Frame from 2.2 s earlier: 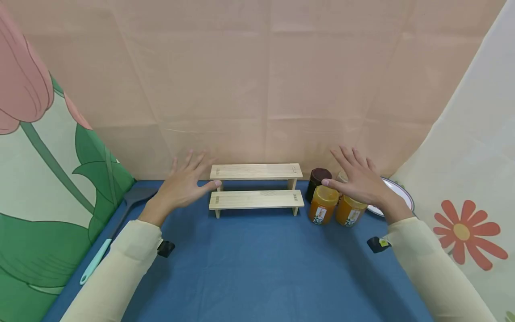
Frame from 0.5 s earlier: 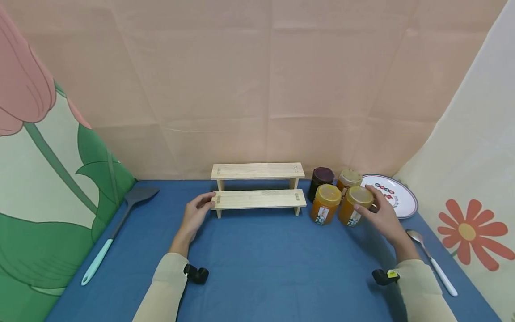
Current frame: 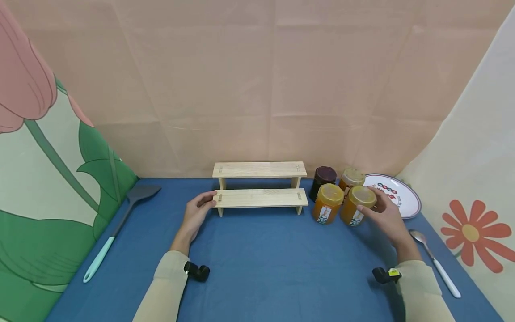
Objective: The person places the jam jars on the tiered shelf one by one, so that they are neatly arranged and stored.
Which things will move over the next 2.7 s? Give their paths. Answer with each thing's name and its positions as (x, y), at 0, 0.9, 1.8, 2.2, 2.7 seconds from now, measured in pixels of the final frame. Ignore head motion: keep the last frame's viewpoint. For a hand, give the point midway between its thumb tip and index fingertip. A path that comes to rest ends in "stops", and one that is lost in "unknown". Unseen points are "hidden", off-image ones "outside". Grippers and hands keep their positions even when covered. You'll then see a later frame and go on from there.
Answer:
yellow jam jar: (357, 207) (358, 208) (368, 195) (358, 181) (321, 170)
right hand: (360, 195) (360, 196) (370, 182) (360, 167) (318, 157)

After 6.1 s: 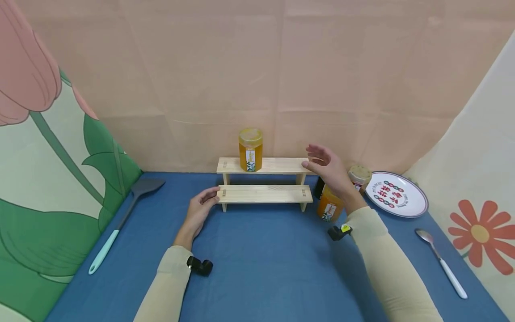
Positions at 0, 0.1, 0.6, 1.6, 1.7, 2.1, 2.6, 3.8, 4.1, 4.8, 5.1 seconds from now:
yellow jam jar: (330, 207) (330, 207) (330, 207) (332, 201) (332, 201) (334, 202) (339, 198) (320, 168) (310, 161) (293, 151) (289, 149)
right hand: (303, 153) (309, 157) (336, 177) (334, 192) (334, 192) (334, 192) (340, 187) (321, 155) (311, 148) (292, 138) (289, 137)

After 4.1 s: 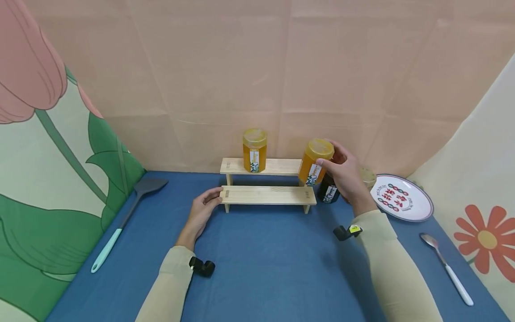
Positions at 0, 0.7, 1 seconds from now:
yellow jam jar: (315, 163) (298, 153) (293, 151)
right hand: (316, 150) (297, 140) (293, 138)

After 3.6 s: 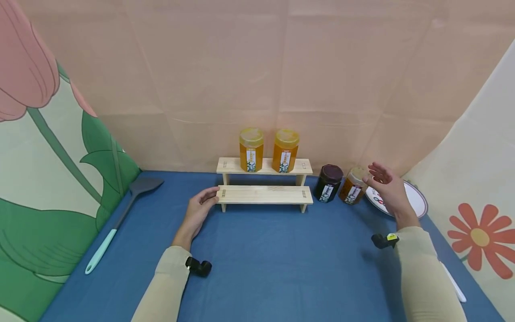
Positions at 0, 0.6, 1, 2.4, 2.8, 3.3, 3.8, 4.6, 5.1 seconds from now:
amber jam jar: (354, 186) (355, 186) (357, 187) (358, 192) (343, 196) (317, 195) (297, 193) (271, 188) (261, 185)
right hand: (365, 168) (357, 174) (358, 174) (360, 179) (345, 183) (318, 183) (296, 180) (268, 175) (259, 172)

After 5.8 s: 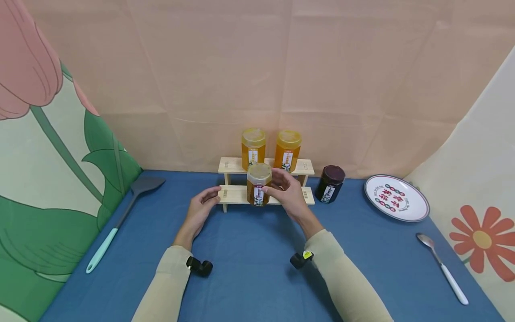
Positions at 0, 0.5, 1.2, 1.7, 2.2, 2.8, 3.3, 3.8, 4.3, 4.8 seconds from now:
dark purple jam jar: (330, 184) (330, 184) (330, 184) (330, 184) (330, 184) (330, 184) (332, 183) (333, 184) (336, 186) (340, 181)
right hand: (263, 178) (256, 175) (271, 174) (317, 168) (340, 162) (336, 171) (330, 174) (330, 175) (333, 175) (334, 173)

